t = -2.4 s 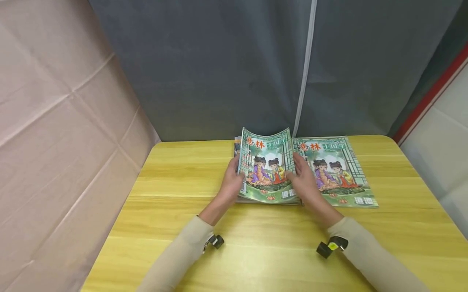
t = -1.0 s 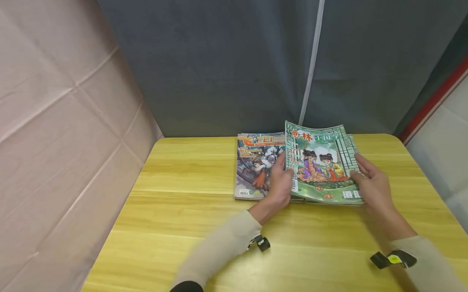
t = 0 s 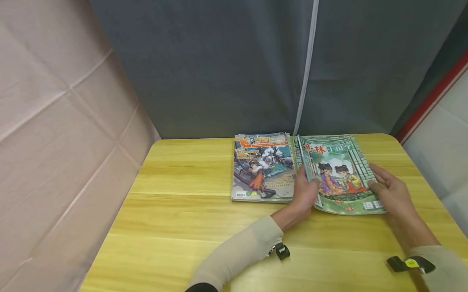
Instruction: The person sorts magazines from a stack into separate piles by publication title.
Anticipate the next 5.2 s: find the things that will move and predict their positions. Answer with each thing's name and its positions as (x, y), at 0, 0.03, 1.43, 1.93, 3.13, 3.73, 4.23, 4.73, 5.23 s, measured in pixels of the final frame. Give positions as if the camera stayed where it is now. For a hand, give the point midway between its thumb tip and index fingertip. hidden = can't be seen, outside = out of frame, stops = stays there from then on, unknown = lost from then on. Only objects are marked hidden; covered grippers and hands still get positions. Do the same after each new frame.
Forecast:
comic magazine with orange title: (264, 166) (264, 166) (264, 166) (264, 166) (264, 166) (269, 164) (252, 158) (222, 156) (202, 161)
left hand: (312, 172) (312, 171) (300, 158) (243, 154) (238, 159) (240, 161) (221, 157) (190, 155) (174, 159)
right hand: (373, 171) (373, 171) (360, 165) (318, 168) (289, 163) (299, 162) (282, 155) (249, 153) (226, 158)

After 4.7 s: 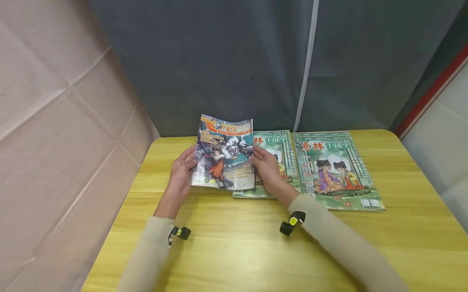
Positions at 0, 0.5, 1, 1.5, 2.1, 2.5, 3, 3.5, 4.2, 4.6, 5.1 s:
comic magazine with orange title: (224, 154) (205, 159) (203, 163) stops
green magazine with two girls on the cover: (268, 163) (268, 163) (268, 163) (268, 163) (268, 163) (268, 163) (268, 163) (265, 162) (268, 163) (271, 161) (294, 157)
left hand: (194, 154) (177, 157) (174, 162) (173, 162) (183, 150) (223, 152) (238, 160) (238, 158) (240, 156) (244, 151) (263, 149)
right hand: (252, 151) (229, 157) (223, 160) (220, 162) (239, 157) (270, 154) (291, 158) (291, 160) (294, 159) (295, 157) (326, 153)

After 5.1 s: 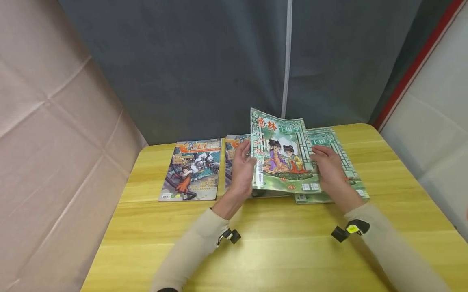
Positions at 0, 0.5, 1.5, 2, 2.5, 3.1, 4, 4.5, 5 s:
green magazine with two girls on the cover: (282, 154) (316, 166) (326, 172) stops
comic magazine with orange title: (238, 163) (238, 163) (238, 163) (238, 163) (238, 163) (238, 163) (253, 163) (255, 163) (255, 159)
left hand: (252, 149) (284, 163) (301, 169) (294, 159) (245, 152) (219, 162) (230, 163) (228, 166) (229, 159)
right hand: (312, 149) (346, 155) (356, 159) (357, 152) (326, 149) (283, 161) (278, 163) (281, 162) (284, 161)

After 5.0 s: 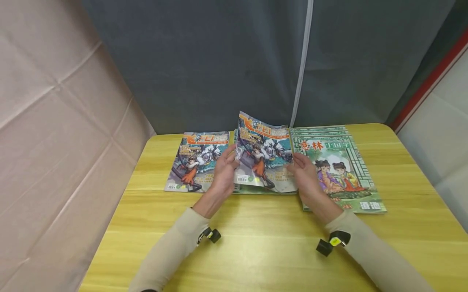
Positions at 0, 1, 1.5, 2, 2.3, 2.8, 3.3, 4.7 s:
comic magazine with orange title: (265, 156) (208, 163) (196, 172) stops
left hand: (236, 153) (177, 162) (165, 170) (165, 172) (173, 174) (187, 165) (227, 161) (236, 156)
right hand: (293, 158) (235, 163) (216, 173) (213, 171) (215, 171) (240, 161) (281, 151) (287, 154)

